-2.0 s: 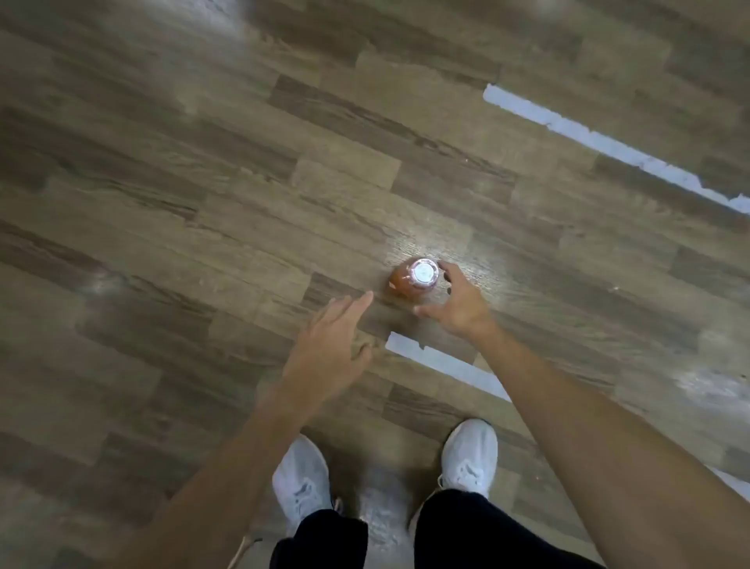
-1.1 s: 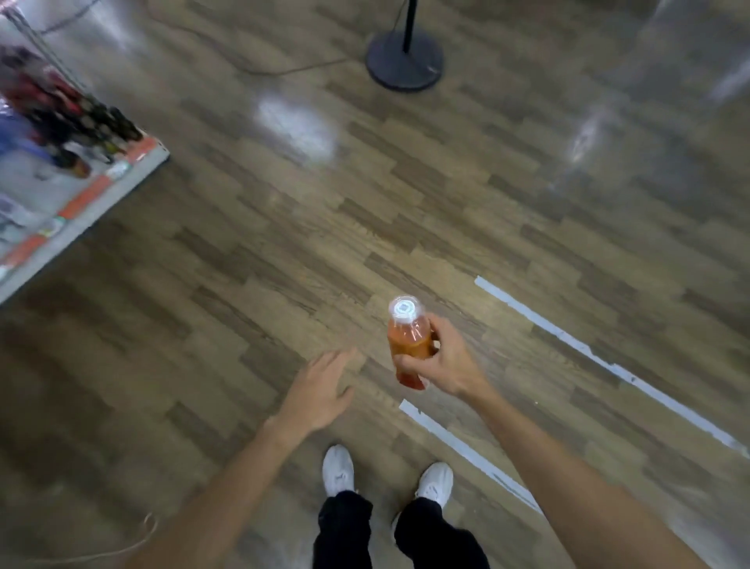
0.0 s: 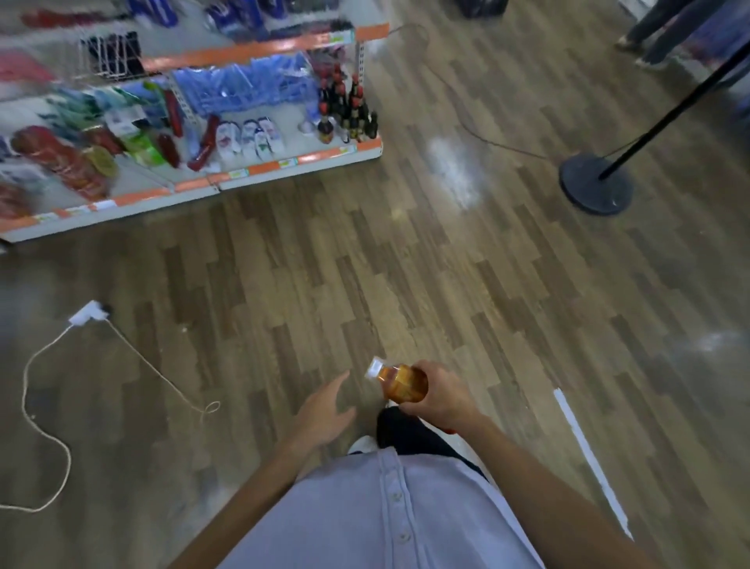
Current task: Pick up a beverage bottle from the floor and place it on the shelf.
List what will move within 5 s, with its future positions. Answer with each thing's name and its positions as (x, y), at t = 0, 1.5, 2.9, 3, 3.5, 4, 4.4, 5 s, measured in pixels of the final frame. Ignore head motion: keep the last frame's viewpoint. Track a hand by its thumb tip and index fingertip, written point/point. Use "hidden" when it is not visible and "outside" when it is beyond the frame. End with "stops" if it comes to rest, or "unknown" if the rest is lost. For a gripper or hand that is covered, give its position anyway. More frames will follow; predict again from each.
amber drink bottle with red and gold label: (409, 388) (362, 41) outside outside outside outside outside outside
left hand: (356, 408)/(348, 369) (327, 61)/(319, 49) outside outside outside outside stops
right hand: (398, 407)/(409, 369) (353, 50)/(361, 44) outside outside outside outside outside outside

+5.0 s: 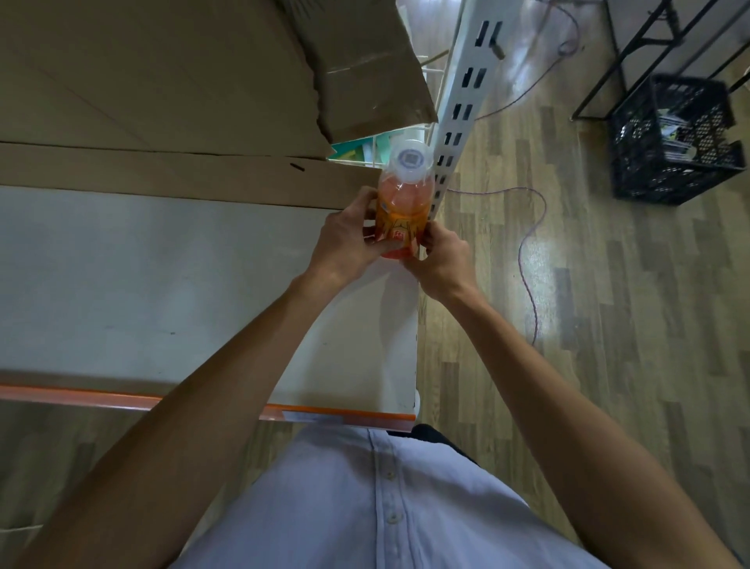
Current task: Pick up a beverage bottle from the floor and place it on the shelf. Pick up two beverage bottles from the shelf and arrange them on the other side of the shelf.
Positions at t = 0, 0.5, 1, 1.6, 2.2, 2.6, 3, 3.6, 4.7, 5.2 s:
left hand: (407, 245)/(385, 203) (408, 246)/(387, 203) (397, 279)/(365, 217) (252, 445)/(227, 385) outside outside outside outside outside outside
right hand: (397, 250)/(408, 232) (399, 250)/(412, 241) (402, 279)/(425, 245) (286, 433)/(297, 362) outside outside outside outside outside outside

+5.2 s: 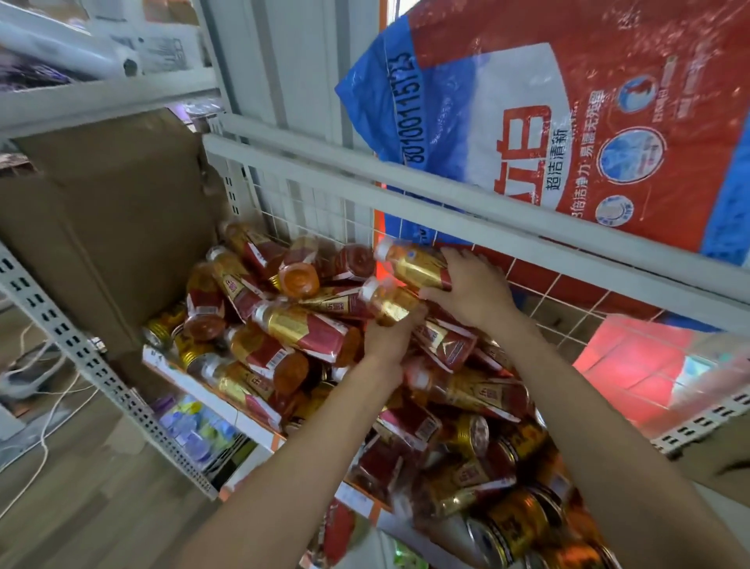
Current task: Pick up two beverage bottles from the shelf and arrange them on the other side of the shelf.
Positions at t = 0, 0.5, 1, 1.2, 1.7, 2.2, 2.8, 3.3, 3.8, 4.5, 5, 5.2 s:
amber drink bottle with red and gold label: (428, 269) (514, 323) (559, 535) outside outside hidden hidden hidden hidden outside outside outside
amber drink bottle with red and gold label: (418, 323) (440, 318) (487, 476) outside outside outside outside outside outside outside outside outside
left hand: (429, 305)/(406, 317) (463, 330)/(433, 289) (517, 506)/(500, 453) outside outside outside unknown
right hand: (420, 290)/(441, 253) (502, 339)/(521, 314) (533, 517)/(548, 505) outside outside unknown

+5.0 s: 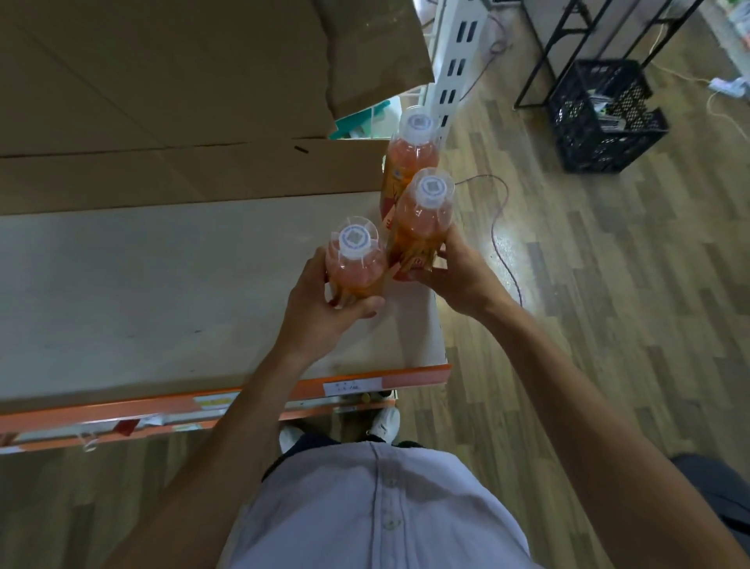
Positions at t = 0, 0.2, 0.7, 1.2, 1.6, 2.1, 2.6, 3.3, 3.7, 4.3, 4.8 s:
amber drink bottle with red and gold label: (420, 226) (418, 220) (416, 214) (418, 202) (418, 202) (418, 202) (418, 202) (418, 202) (418, 202) hidden hidden
amber drink bottle with red and gold label: (356, 263) (355, 263) (356, 262) (357, 264) (426, 281) (428, 257) (428, 259) (429, 262) (429, 262) hidden hidden
left hand: (385, 301)/(348, 248) (382, 300)/(348, 250) (382, 302)/(352, 252) (380, 311)/(350, 257) (425, 330)/(408, 286) (437, 304)/(410, 268) (436, 307)/(411, 272) (404, 338)/(387, 279) (322, 422)/(308, 357) outside outside
right hand: (405, 276)/(425, 233) (395, 274)/(421, 234) (405, 271)/(417, 239) (408, 269)/(436, 235) (425, 347)/(443, 298) (429, 343)/(447, 299) (424, 334)/(440, 289) (438, 349)/(449, 312) (379, 412)/(376, 370) outside outside

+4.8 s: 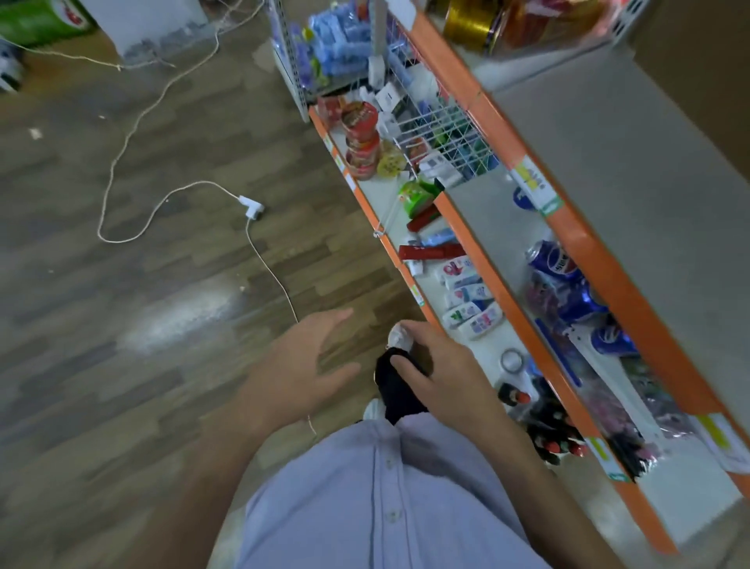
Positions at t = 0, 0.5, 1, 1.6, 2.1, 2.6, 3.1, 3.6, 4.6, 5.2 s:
amber drink bottle with red and gold label: hidden outside outside outside outside outside outside outside outside (474, 30)
amber drink bottle with red and gold label: hidden hidden outside outside outside outside outside outside outside (515, 72)
left hand: (360, 367)/(354, 309) (354, 146)/(353, 109) (363, 29)/(367, 3) outside outside outside outside outside outside (462, 7)/outside
right hand: (395, 357)/(401, 321) (375, 147)/(384, 125) (396, 12)/outside outside outside outside outside outside outside (490, 15)/(506, 58)

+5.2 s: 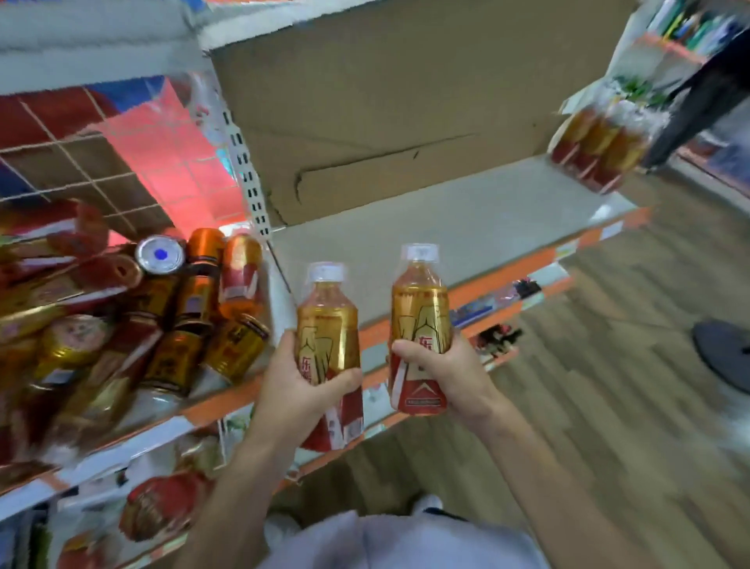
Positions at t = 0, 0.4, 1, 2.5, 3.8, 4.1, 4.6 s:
amber drink bottle with red and gold label: (329, 358) (540, 338) (672, 276) (644, 176) (614, 182) (599, 189) (578, 172)
amber drink bottle with red and gold label: (420, 332) (608, 344) (747, 303) (644, 173) (650, 170) stops
left hand: (369, 372)/(329, 329) (597, 355)/(524, 308) (705, 292)/(664, 261) (662, 176)/(628, 172) (635, 198)/(605, 176) (613, 203)/(586, 189) (587, 190)/(566, 177)
right hand: (392, 348)/(398, 336) (596, 350)/(592, 337) (728, 297)/(736, 297) (647, 195)/(652, 175) (635, 223)/(623, 200) (631, 222)/(619, 198) (611, 215)/(598, 193)

